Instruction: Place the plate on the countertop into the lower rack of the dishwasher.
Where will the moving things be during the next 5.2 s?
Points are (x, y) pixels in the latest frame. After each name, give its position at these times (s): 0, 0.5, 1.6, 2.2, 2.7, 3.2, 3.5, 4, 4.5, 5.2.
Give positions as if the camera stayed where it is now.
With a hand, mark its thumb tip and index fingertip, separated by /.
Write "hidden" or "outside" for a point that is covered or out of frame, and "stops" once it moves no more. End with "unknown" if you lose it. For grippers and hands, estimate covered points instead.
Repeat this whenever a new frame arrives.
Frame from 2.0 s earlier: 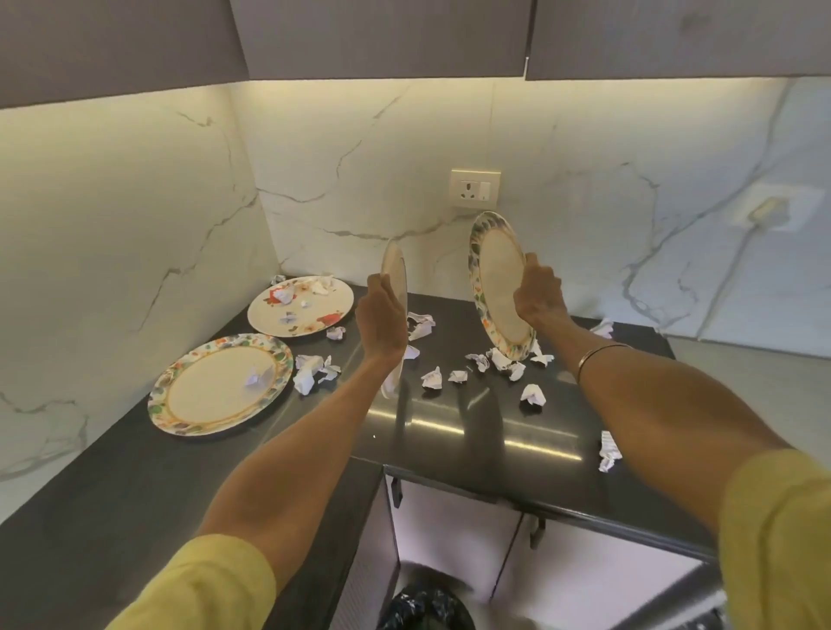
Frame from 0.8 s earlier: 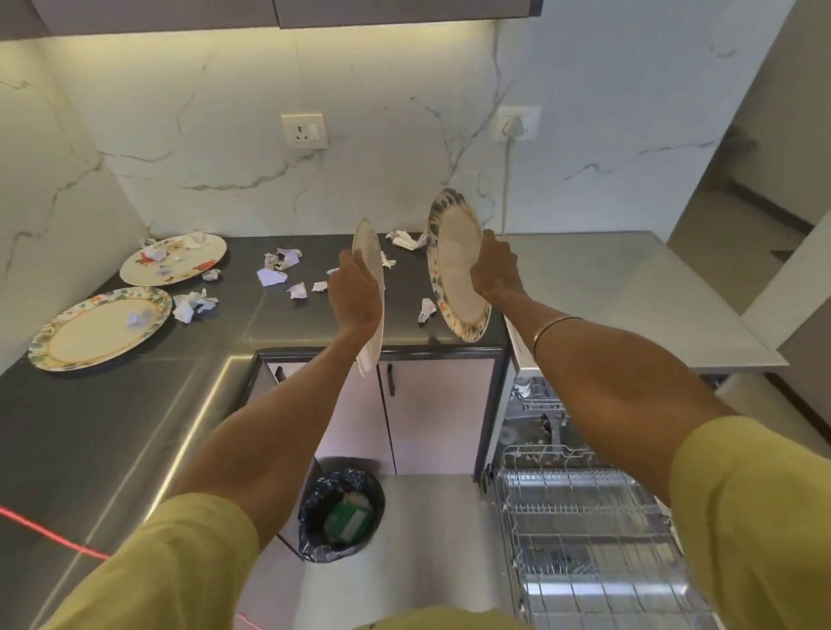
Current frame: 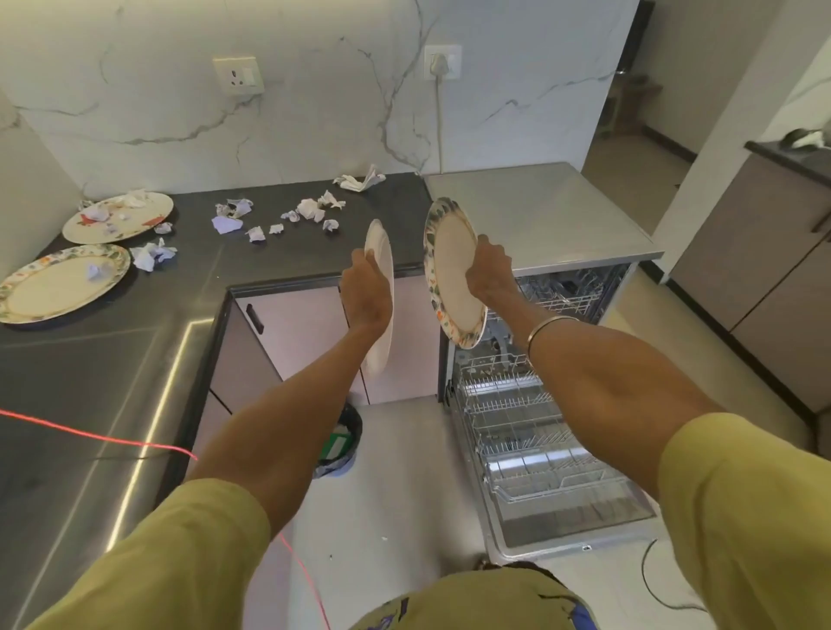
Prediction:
white plate with green leaf print: (380, 296) (422, 325) (536, 382) (556, 408) (574, 435) (570, 435) (570, 432) (569, 444) (563, 443) (583, 435)
plate with dark patterned rim: (454, 273) (491, 305) (610, 369) (636, 410) (634, 436) (612, 447) (599, 446) (592, 451) (593, 450) (608, 432)
left hand: (367, 251)/(369, 260) (442, 287)/(439, 291) (586, 331)/(579, 335) (616, 353)/(603, 354) (641, 381)/(628, 383) (640, 393)/(633, 397) (646, 394)/(640, 397) (649, 418)/(632, 410) (635, 415)/(623, 412) (644, 387)/(631, 391)
right hand: (477, 265)/(481, 246) (541, 297)/(541, 280) (684, 341)/(679, 330) (712, 365)/(707, 358) (711, 384)/(703, 379) (682, 392)/(674, 389) (665, 397)/(659, 394) (661, 414)/(655, 413) (661, 418)/(658, 415) (675, 377)/(667, 364)

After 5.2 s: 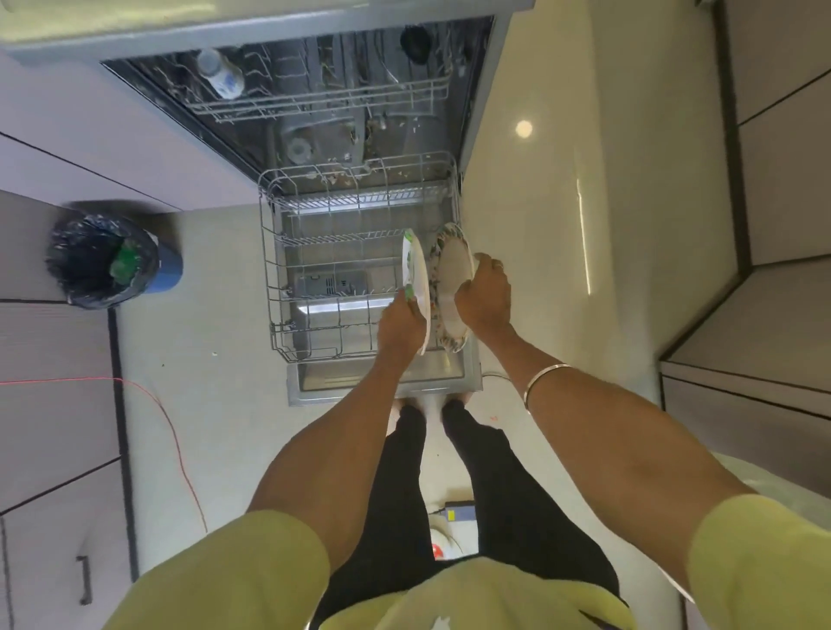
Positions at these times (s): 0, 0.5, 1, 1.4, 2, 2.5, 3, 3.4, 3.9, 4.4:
left hand: (415, 298)/(408, 292) (350, 313)/(358, 337) (268, 350)/(281, 368) (78, 436)/(94, 434) outside outside outside outside outside outside
right hand: (470, 285)/(479, 256) (463, 297)/(468, 287) (389, 314)/(398, 306) (212, 375)/(234, 356) outside outside outside outside outside outside

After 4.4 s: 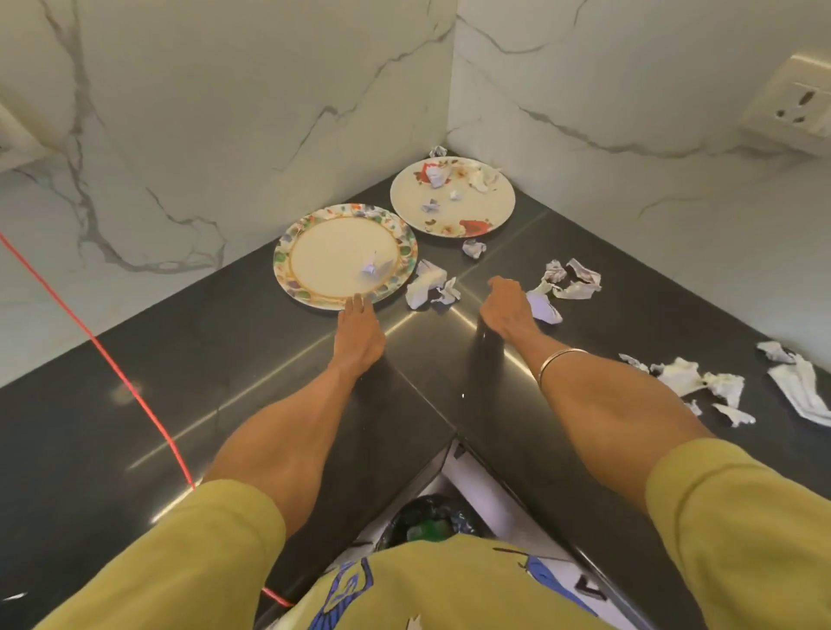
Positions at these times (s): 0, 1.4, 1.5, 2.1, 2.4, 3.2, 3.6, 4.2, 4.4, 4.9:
plate with multicoloured rim and orange ring: (345, 256) (346, 251) (346, 247) (364, 202) (419, 158) (573, 230) (649, 333) outside outside outside
white plate with red flowers: (452, 196) (471, 194) (478, 194) (504, 201) (549, 195) (775, 372) outside outside outside hidden
left hand: (371, 325)/(363, 297) (372, 292)/(375, 263) (371, 283)/(373, 255) (376, 192)/(378, 198) (401, 158)/(412, 184) (545, 216)/(557, 235) (631, 310)/(639, 335) outside outside unknown
right hand: (496, 303)/(491, 294) (510, 211)/(519, 219) (511, 209)/(529, 214) (543, 190)/(545, 188) (599, 166)/(590, 178) outside outside outside unknown

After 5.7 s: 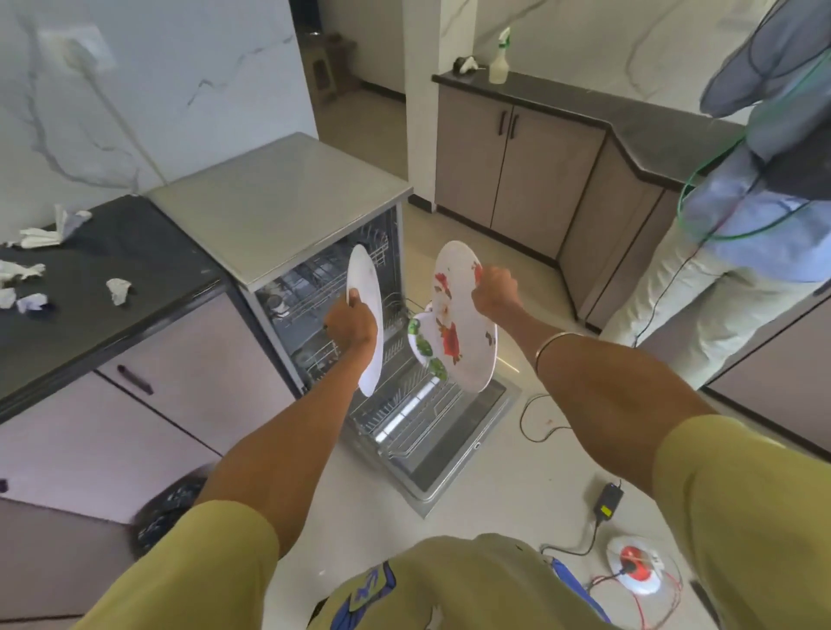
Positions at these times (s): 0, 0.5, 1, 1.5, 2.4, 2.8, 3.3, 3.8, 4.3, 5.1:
plate with multicoloured rim and orange ring: (365, 318) (397, 345) (407, 338) (416, 316) (417, 330) (413, 344) (415, 350) (418, 339) (422, 345) (422, 345)
white plate with red flowers: (464, 316) (479, 320) (458, 314) (457, 301) (437, 330) (430, 342) (428, 346) (426, 333) (433, 340) (433, 340)
left hand: (349, 288)/(355, 301) (388, 318)/(386, 332) (396, 309)/(394, 323) (417, 304)/(419, 315) (426, 330)/(432, 331) (425, 345)/(429, 350) (438, 351)/(433, 355) (442, 336)/(433, 350) (442, 351)/(434, 356) (468, 379)/(457, 380)
right hand: (482, 291)/(479, 286) (497, 289)/(494, 290) (466, 280)/(460, 277) (461, 273)/(459, 269) (436, 312)/(437, 308) (433, 326)/(432, 324) (437, 334)/(437, 331) (436, 331)/(433, 317) (450, 334)/(445, 322) (481, 358)/(469, 354)

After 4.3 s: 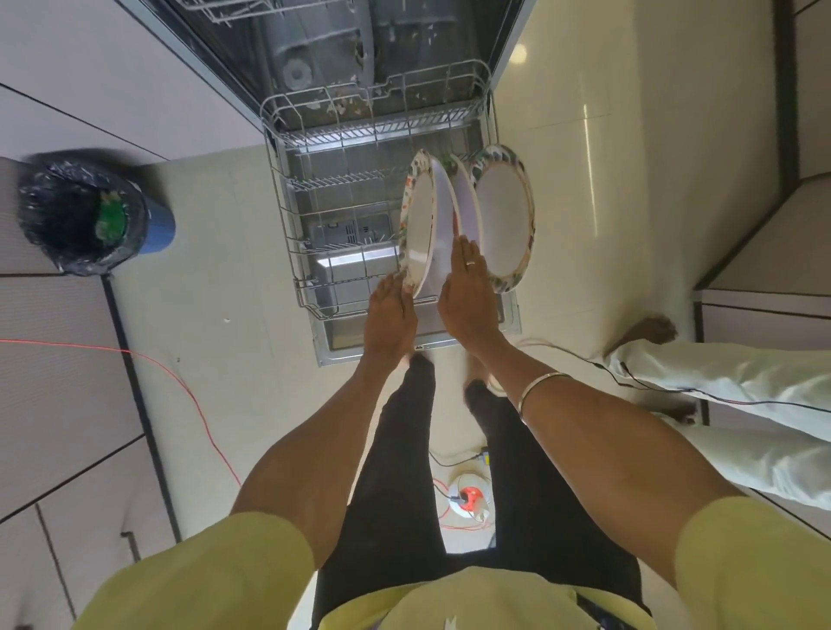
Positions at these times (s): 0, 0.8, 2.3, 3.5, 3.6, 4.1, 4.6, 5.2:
lower wire dishwasher rack: (384, 192) (384, 192) (383, 185) (376, 138) (377, 133) (372, 103) (368, 84) (363, 50)
left hand: (408, 290)/(402, 275) (414, 349)/(407, 330) (387, 269)/(380, 253) (376, 210)/(361, 190) (375, 203)/(360, 182) (371, 171)/(356, 146) (367, 147)/(353, 120) (358, 118)/(346, 76)
right hand: (445, 272)/(459, 241) (458, 338)/(452, 314) (414, 268)/(420, 249) (403, 220)/(410, 187) (401, 213)/(409, 179) (392, 183)/(402, 143) (388, 161)/(397, 115) (385, 111)/(388, 65)

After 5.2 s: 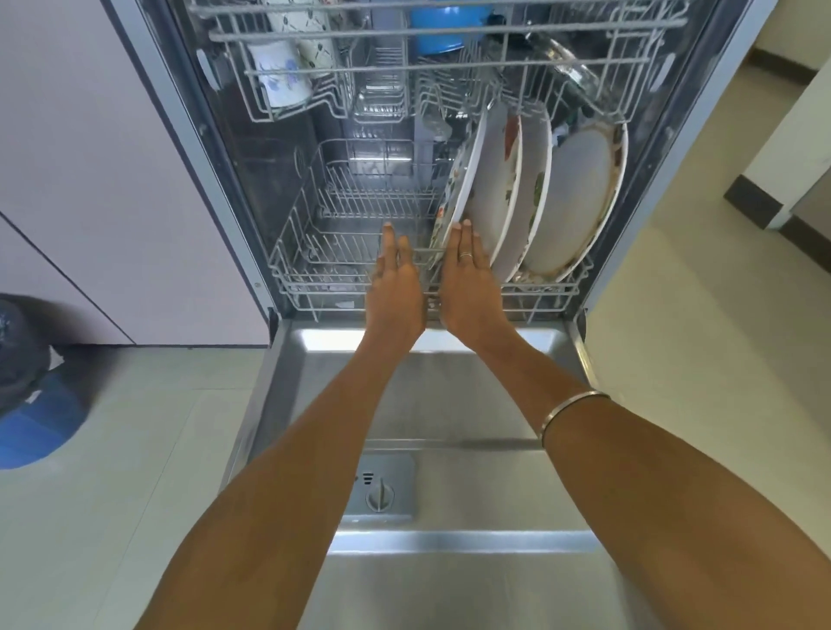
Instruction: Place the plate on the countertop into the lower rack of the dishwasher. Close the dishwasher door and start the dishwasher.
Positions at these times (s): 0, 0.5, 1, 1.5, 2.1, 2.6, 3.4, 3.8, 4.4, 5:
steel dishwasher door: (441, 513) (441, 513) (441, 513) (441, 513) (441, 513) (441, 513) (441, 513) (441, 513) (425, 536) (429, 519)
left hand: (404, 292)/(400, 232) (398, 269)/(401, 210) (399, 272)/(402, 211) (415, 292)/(399, 241) (396, 389)/(377, 349) (416, 487)/(401, 448) outside outside outside outside
right hand: (444, 292)/(462, 227) (441, 280)/(455, 210) (447, 272)/(457, 206) (466, 290)/(457, 227) (456, 370)/(468, 321) (460, 481)/(477, 434) outside outside outside outside

